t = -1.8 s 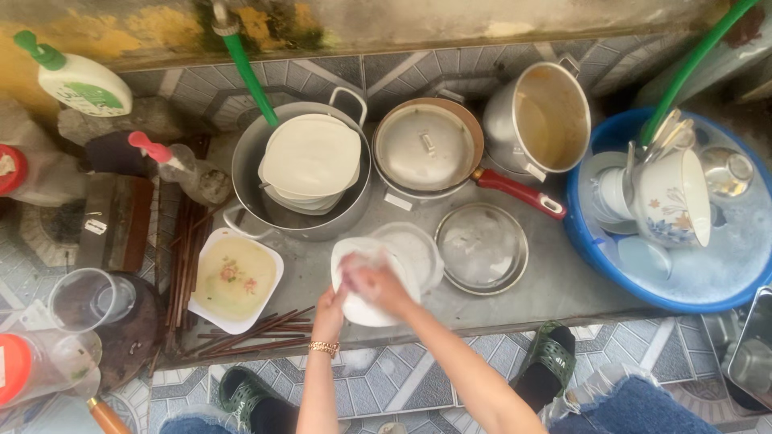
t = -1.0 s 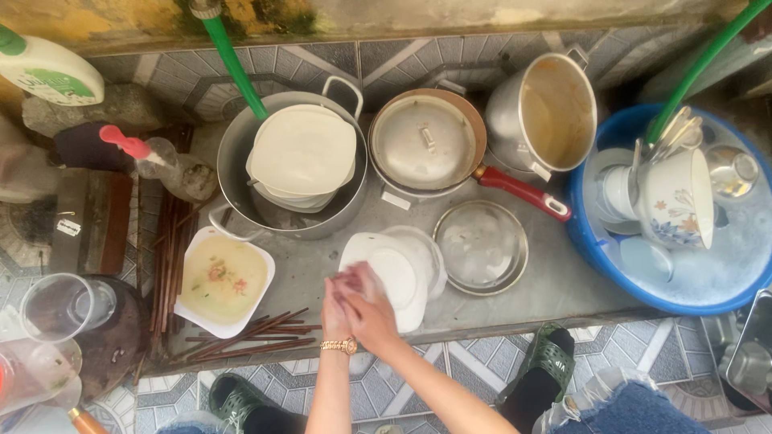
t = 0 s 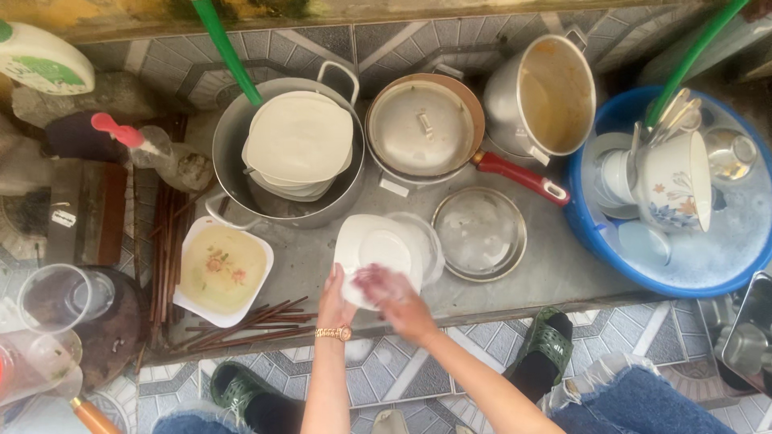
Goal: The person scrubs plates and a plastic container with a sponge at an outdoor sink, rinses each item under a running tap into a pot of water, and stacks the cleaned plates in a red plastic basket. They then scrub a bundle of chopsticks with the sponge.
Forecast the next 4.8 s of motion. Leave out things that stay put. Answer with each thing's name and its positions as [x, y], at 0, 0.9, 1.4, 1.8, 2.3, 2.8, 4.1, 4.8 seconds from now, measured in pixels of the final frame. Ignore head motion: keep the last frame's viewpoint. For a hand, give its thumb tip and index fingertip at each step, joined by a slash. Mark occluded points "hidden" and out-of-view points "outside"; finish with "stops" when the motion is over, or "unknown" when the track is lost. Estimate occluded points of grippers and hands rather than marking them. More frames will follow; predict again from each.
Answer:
white square plate: [378, 259] [380, 262] [380, 267] [380, 272] [379, 273] [384, 281] [296, 134] [296, 141]
dark red scrubbing sponge: [372, 282] [367, 272] [406, 276] [409, 234] [415, 282] [428, 259] [392, 247] [384, 248]
left hand: [337, 266]/[350, 258] [335, 273]/[353, 270] [334, 277]/[346, 270] [338, 281]/[344, 274] [336, 283]/[343, 277] [372, 296]/[368, 285] [320, 171]/[317, 147] [235, 298]/[235, 298]
right hand: [379, 300]/[370, 279] [350, 293]/[349, 271] [384, 285]/[395, 259] [397, 249]/[397, 232] [399, 302]/[412, 270] [426, 241]/[421, 240] [388, 273]/[382, 247] [378, 272]/[374, 245]

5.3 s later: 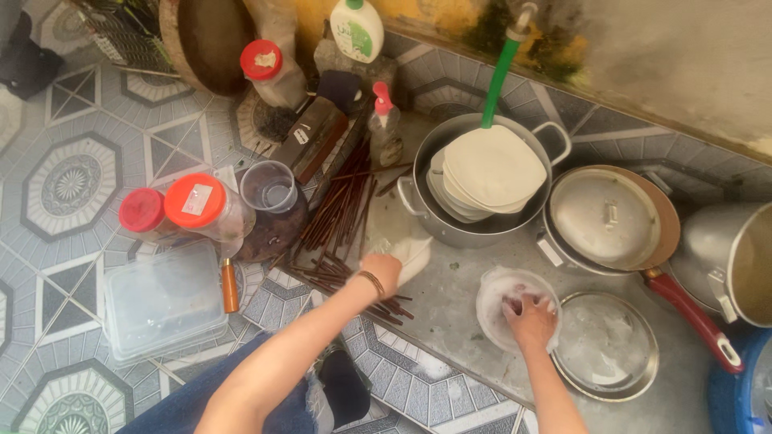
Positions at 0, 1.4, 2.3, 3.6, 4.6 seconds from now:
dark red scrubbing sponge: [520, 303] [608, 425] [619, 348] [512, 425] [594, 328]
white square bowl with rose pattern: [401, 257] [534, 321] [522, 310] [537, 322] [546, 334]
left hand: [389, 283]/[386, 276] [487, 325]/[499, 321] [480, 314]/[496, 310] [501, 331]/[529, 338] [526, 354]/[509, 312]
right hand: [503, 308]/[518, 292] [589, 419]/[585, 407] [637, 322]/[613, 314] outside/[519, 397] [581, 342]/[615, 312]

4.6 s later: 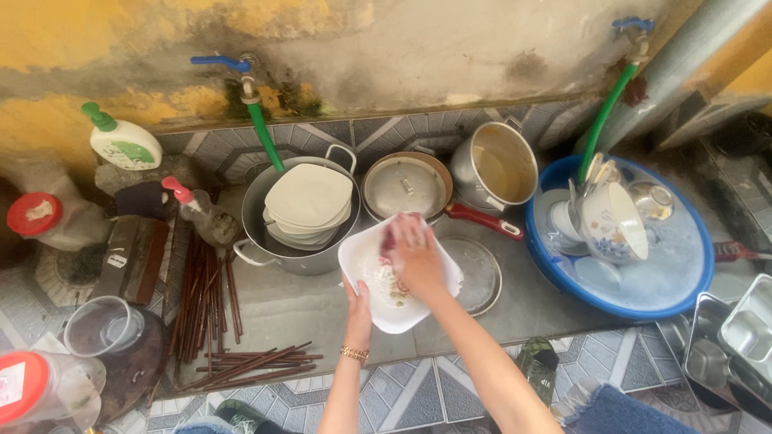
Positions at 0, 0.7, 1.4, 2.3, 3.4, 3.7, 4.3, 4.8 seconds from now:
dark red scrubbing sponge: [394, 241] [370, 270] [354, 272] [389, 308] [368, 297] [396, 297] stops
white square bowl with rose pattern: [398, 274] [388, 267] [393, 268] [367, 274] [222, 333] [227, 333] [296, 213] [303, 186]
left hand: [362, 283]/[346, 268] [348, 283]/[338, 266] [350, 284]/[345, 269] [324, 287]/[321, 273] [213, 350]/[189, 369] [236, 354]/[217, 365] [290, 226]/[264, 229] [342, 257]/[336, 249]
right hand: [393, 255]/[397, 224] [374, 303]/[365, 275] [359, 299]/[350, 288] [392, 308]/[386, 307] [382, 300]/[377, 294] [386, 307]/[380, 309] [392, 306]/[387, 308] [399, 296]/[400, 277]

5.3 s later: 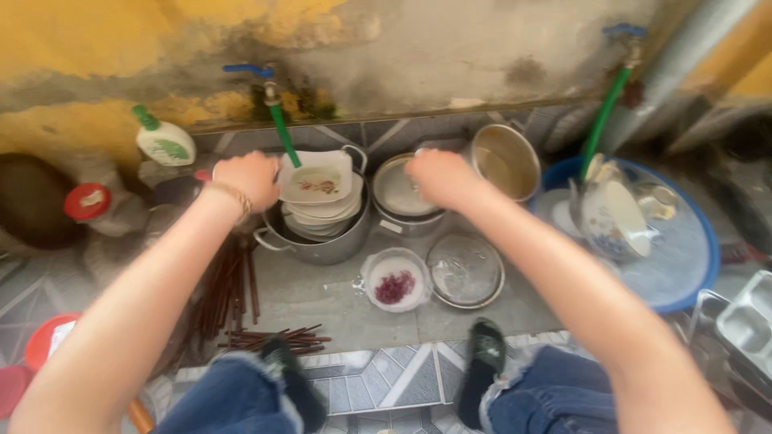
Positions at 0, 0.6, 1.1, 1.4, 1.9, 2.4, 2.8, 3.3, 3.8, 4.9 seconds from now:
white square bowl with rose pattern: [316, 178] [325, 167] [323, 158] [323, 158] [323, 158] [323, 158] [335, 170] [375, 155] [350, 177] [348, 190]
blue tap handle: [249, 70] [271, 60] [259, 52] stops
short green hose: [285, 135] [285, 135] [285, 135] [285, 135] [285, 135] [285, 135] [297, 124] [302, 122] [302, 114] [299, 120]
left hand: [276, 188]/[274, 175] [284, 81]/[267, 50] [279, 137]/[284, 137] [318, 180]/[320, 181] [334, 188]/[330, 188] [333, 166]/[335, 171] [331, 167]/[327, 161] [326, 157]/[327, 153] [331, 147]/[321, 136] [327, 156]/[314, 144]
right hand: [428, 186]/[421, 180] [375, 189]/[370, 186] [323, 175]/[322, 180] [311, 177]/[315, 182] [300, 182]/[313, 169] [319, 181]/[321, 179] [345, 214]/[339, 208] [396, 129]/[392, 130] [385, 170]/[378, 172] [384, 176]/[376, 183]

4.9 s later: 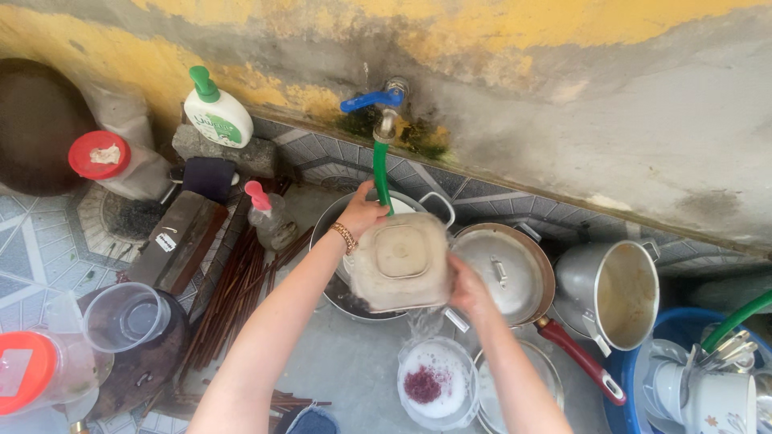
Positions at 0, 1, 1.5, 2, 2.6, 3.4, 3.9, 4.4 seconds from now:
white square bowl with rose pattern: [402, 260] [389, 238] [396, 242] [390, 235] [411, 229] [409, 213] [348, 183] [290, 227]
left hand: [390, 208]/[379, 181] [352, 241]/[353, 231] [347, 244]/[362, 247] [346, 237]/[358, 239] [388, 246]/[392, 246] [400, 241]/[380, 252] [367, 216]/[331, 191] [245, 301]/[198, 264]
right hand: [447, 251]/[434, 253] [398, 292]/[386, 279] [363, 258]/[361, 236] [363, 246]/[360, 226] [444, 231]/[453, 197] [435, 209]/[439, 194] [377, 214]/[371, 207] [277, 219]/[274, 203]

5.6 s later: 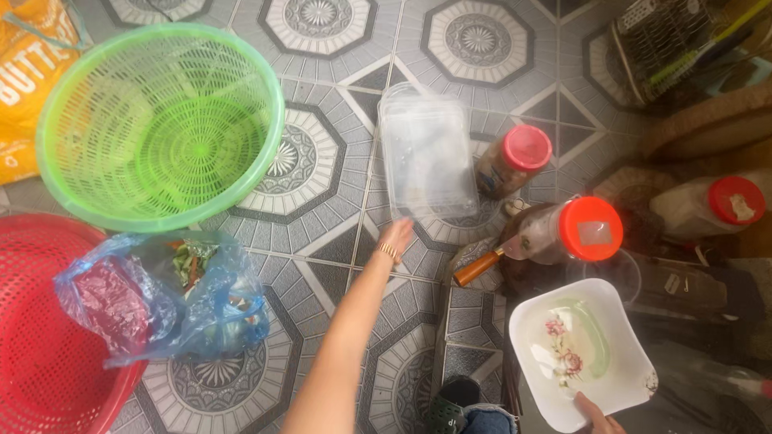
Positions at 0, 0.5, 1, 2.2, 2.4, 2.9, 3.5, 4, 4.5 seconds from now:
white square bowl with rose pattern: [581, 352] [581, 312] [531, 274] [402, 207] [442, 231] [440, 306] [345, 281] [349, 270] hidden
clear rectangular plastic box: [427, 154] [420, 124] [420, 124] [420, 124] [420, 124] [420, 124] [420, 124] [420, 124] hidden
blue plastic bag of scraps: [163, 295] [163, 295] [161, 317] outside outside hidden hidden hidden hidden
red plastic basket: [54, 325] [54, 325] [54, 325] outside outside [274, 328] [353, 251] [328, 259] [328, 259]
left hand: [409, 209]/[406, 208] [304, 223]/[290, 202] [179, 289]/[176, 249] outside/[79, 407] [163, 355]/[151, 334] [386, 390]/[392, 354] [374, 352]/[400, 328] [431, 353]/[437, 347] outside
right hand: [573, 384]/[575, 375] [560, 345]/[561, 337] [537, 315]/[536, 304] [448, 235]/[446, 227] [482, 260]/[476, 244] [486, 332]/[494, 288] [397, 313]/[377, 284] outside outside

